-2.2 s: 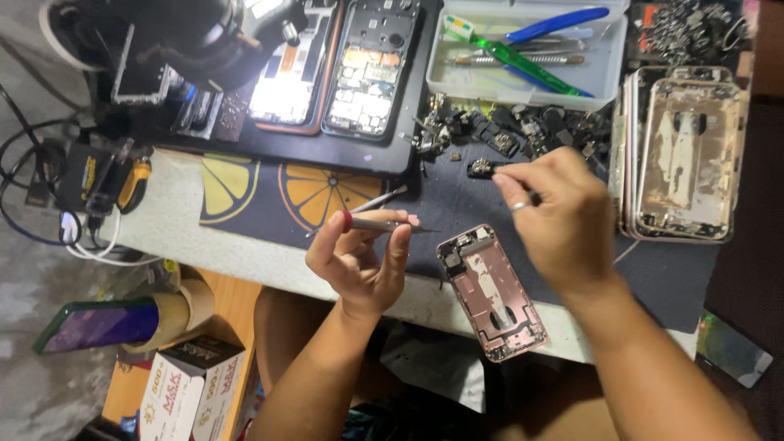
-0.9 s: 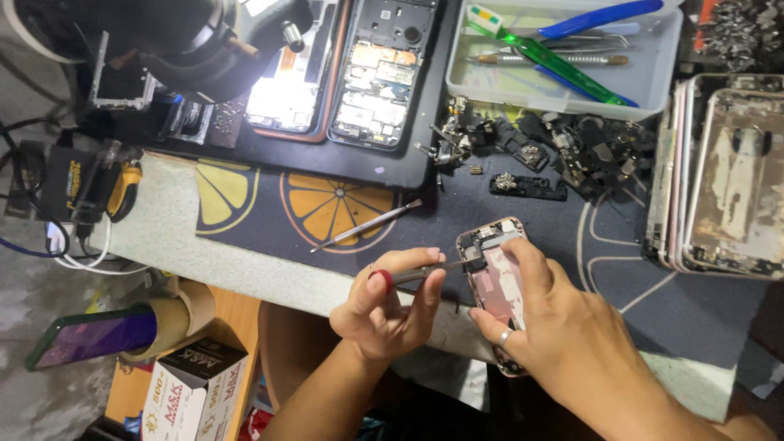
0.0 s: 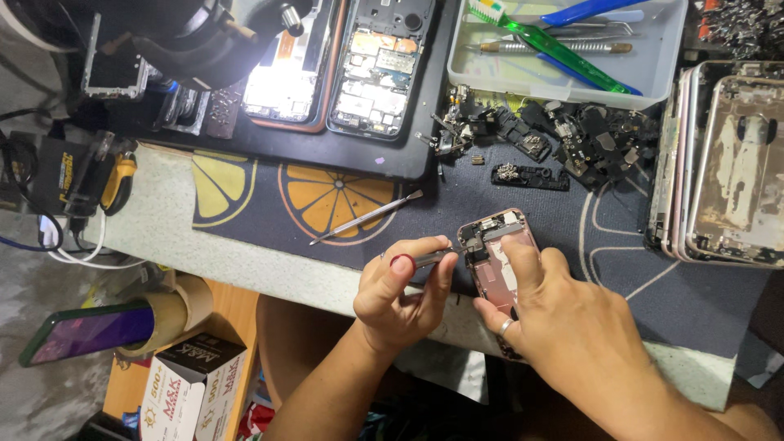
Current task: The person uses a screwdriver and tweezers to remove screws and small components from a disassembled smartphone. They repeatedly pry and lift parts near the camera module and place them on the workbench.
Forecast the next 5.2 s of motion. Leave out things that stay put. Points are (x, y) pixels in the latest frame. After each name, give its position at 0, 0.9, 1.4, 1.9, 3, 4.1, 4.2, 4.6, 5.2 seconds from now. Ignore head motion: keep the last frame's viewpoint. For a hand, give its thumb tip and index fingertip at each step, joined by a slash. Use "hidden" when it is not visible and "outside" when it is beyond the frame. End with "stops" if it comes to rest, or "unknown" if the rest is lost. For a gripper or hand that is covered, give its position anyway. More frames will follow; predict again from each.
red-capped precision screwdriver: (425, 260) (421, 263) (420, 254) (424, 253) (422, 244) (419, 262) (420, 263) (414, 264) (428, 262)
left hand: (452, 259)/(400, 254) (447, 261)/(394, 260) (445, 252)/(395, 251) (450, 249)/(398, 250) (448, 243)/(395, 240) (446, 257)/(389, 260) (446, 258)/(392, 262) (439, 257)/(382, 267) (454, 260)/(402, 252)
right hand: (483, 308)/(510, 235) (479, 307)/(510, 237) (496, 300)/(503, 247) (494, 280)/(481, 260) (488, 327)/(521, 243) (475, 311)/(527, 238) stops

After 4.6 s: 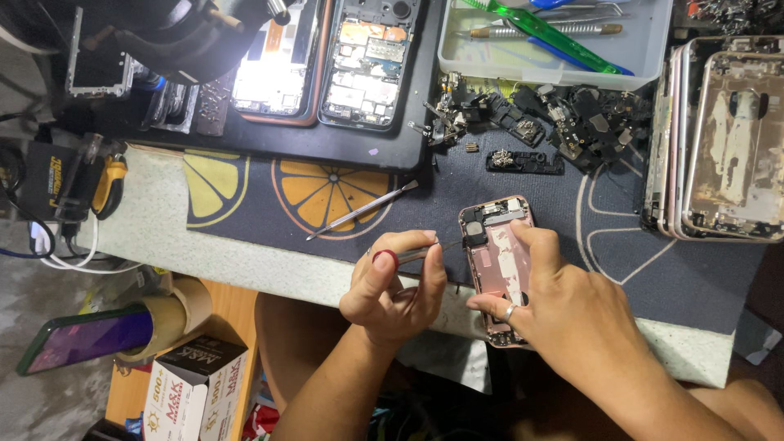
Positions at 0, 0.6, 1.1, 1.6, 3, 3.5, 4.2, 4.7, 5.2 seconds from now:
red-capped precision screwdriver: (410, 255) (425, 252) (418, 237) (382, 273) (452, 292) (467, 282) (474, 285) (439, 283) (380, 269)
left hand: (435, 248)/(379, 257) (450, 250)/(399, 242) (442, 243)/(388, 230) (409, 265)/(339, 246) (451, 269)/(466, 245) (475, 250)/(466, 236) (475, 252)/(465, 241) (473, 259)/(446, 240) (430, 250)/(411, 241)
right hand: (473, 301)/(525, 226) (476, 300)/(523, 226) (476, 300)/(523, 226) (473, 300)/(526, 226) (490, 304)/(522, 225) (483, 297)/(518, 224) (482, 302)/(516, 224) (474, 295)/(520, 228) (469, 295)/(521, 227)

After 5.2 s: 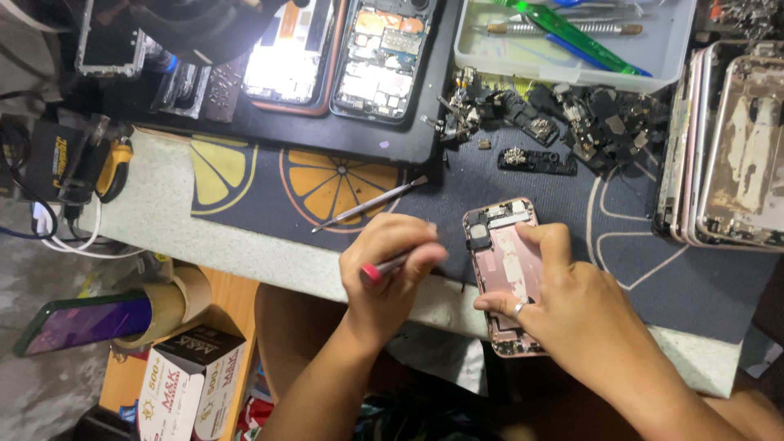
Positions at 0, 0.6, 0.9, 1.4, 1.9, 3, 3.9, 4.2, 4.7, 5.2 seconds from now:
red-capped precision screwdriver: (393, 262) (438, 290) (441, 294) (471, 269) (462, 277) (487, 269) (497, 266) (498, 264) stops
left hand: (444, 246)/(426, 236) (457, 271)/(455, 259) (459, 273)/(457, 261) (475, 291)/(476, 276) (464, 279)/(468, 257) (505, 293)/(496, 265) (507, 289)/(505, 264) (508, 290)/(505, 268) (508, 296)/(507, 265) (511, 285)/(506, 270)
right hand: (479, 294)/(534, 228) (483, 292)/(533, 228) (483, 293)/(534, 227) (490, 289)/(534, 223) (487, 288)/(534, 228) (511, 297)/(531, 229) (518, 293)/(533, 229) (515, 284)/(532, 229) (521, 291)/(532, 228) (519, 284)/(533, 231)

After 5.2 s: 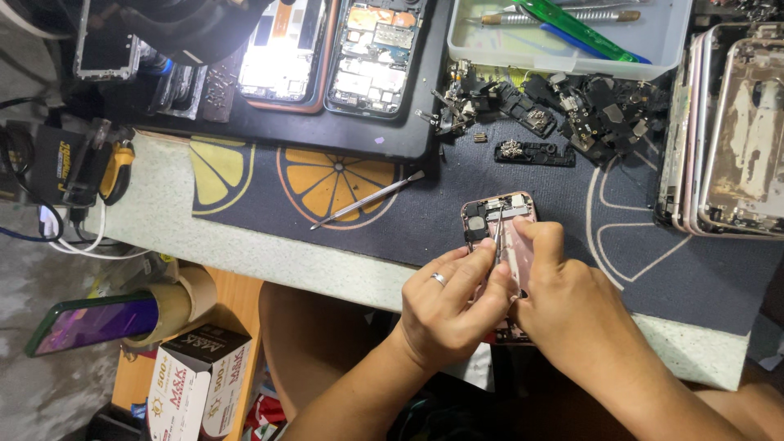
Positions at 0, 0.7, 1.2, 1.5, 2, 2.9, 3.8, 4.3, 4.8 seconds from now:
red-capped precision screwdriver: (497, 258) (498, 259) (493, 267) (494, 268) (434, 223) (430, 229) (433, 223) (429, 163) (392, 125)
rose-gold phone housing: (508, 267) (508, 267) (508, 266) (510, 269) (524, 266) (523, 271) stops
thin metal bracket strip: (507, 212) (507, 212) (507, 212) (497, 204) (516, 202) (501, 214) (487, 205) (460, 151) (431, 92)
left hand: (506, 280)/(500, 266) (503, 287)/(502, 262) (502, 296)/(498, 272) (503, 294)/(499, 273) (452, 236)/(470, 205) (476, 222)/(477, 207) (466, 218)/(469, 200) (448, 154)/(459, 120) (410, 119)/(428, 88)
right hand: (516, 279)/(530, 225) (519, 282)/(532, 229) (517, 284)/(528, 223) (517, 282)/(536, 227) (494, 287)/(546, 215) (492, 292)/(542, 217) (489, 296)/(526, 207) (489, 291)/(530, 207) (498, 288)/(528, 206)

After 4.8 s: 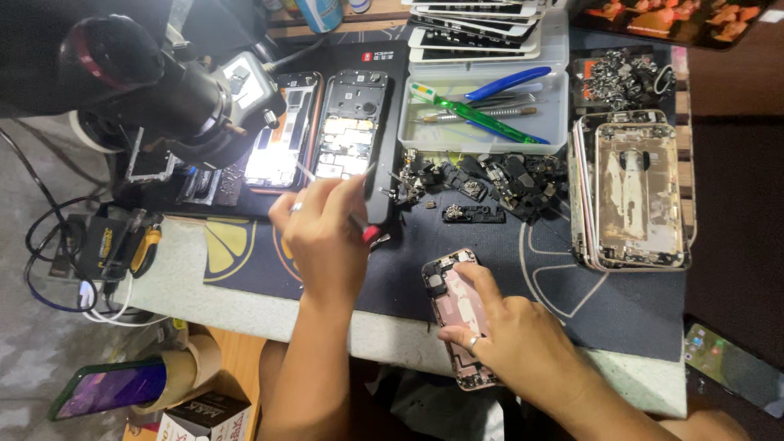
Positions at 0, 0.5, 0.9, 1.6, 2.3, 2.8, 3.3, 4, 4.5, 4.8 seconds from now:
red-capped precision screwdriver: (342, 206) (350, 245) (354, 244) (355, 305) (358, 308) (360, 309) (355, 312) (360, 331) (350, 301) (342, 295)
rose-gold phone housing: (463, 318) (458, 319) (458, 320) (454, 316) (450, 329) (455, 334) stops
thin metal bracket strip: (369, 181) (365, 216) (370, 213) (348, 218) stops
left hand: (357, 200)/(363, 180) (365, 237)/(369, 230) (372, 235)/(372, 231) (383, 301)/(368, 283) (376, 313)/(318, 313) (379, 313)/(326, 309) (375, 316)/(319, 314) (382, 324)/(343, 335) (368, 310)/(310, 304) (357, 301)/(304, 301)
right hand: (443, 330)/(463, 260) (435, 326)/(458, 263) (435, 327)/(457, 263) (433, 323)/(452, 257) (438, 328)/(444, 253) (450, 336)/(453, 261) (450, 336)/(459, 263) (444, 334)/(456, 261) (448, 333)/(463, 261) (448, 334)/(464, 263)

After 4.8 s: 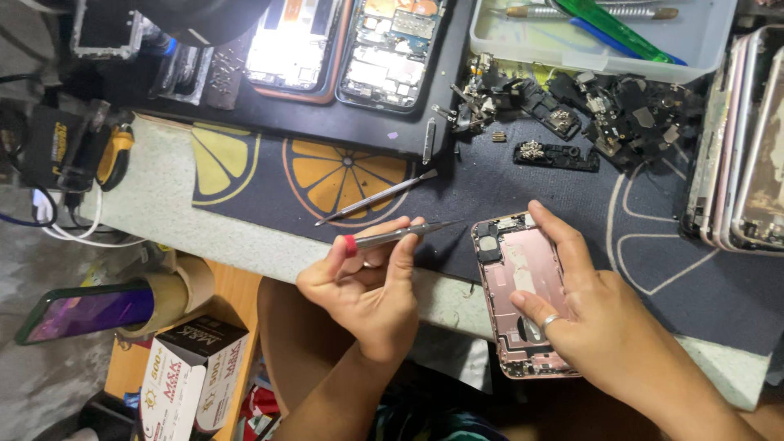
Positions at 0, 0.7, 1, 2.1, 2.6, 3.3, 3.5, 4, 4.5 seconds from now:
red-capped precision screwdriver: (392, 236) (434, 304) (493, 357) (407, 259) (418, 260) (420, 254) (433, 263) (433, 257) (409, 242)
left hand: (408, 244)/(345, 242) (462, 320)/(432, 328) (498, 322)/(512, 317) (434, 270)/(366, 260) (442, 268)/(390, 248) (447, 259)/(391, 250) (454, 264)/(417, 254) (456, 258)/(411, 254) (443, 251)/(382, 218)
right hand: (516, 293)/(542, 207) (522, 301)/(542, 212) (517, 304)/(540, 215) (522, 307)/(538, 218) (522, 308)/(537, 223) (522, 308)/(536, 219) stops

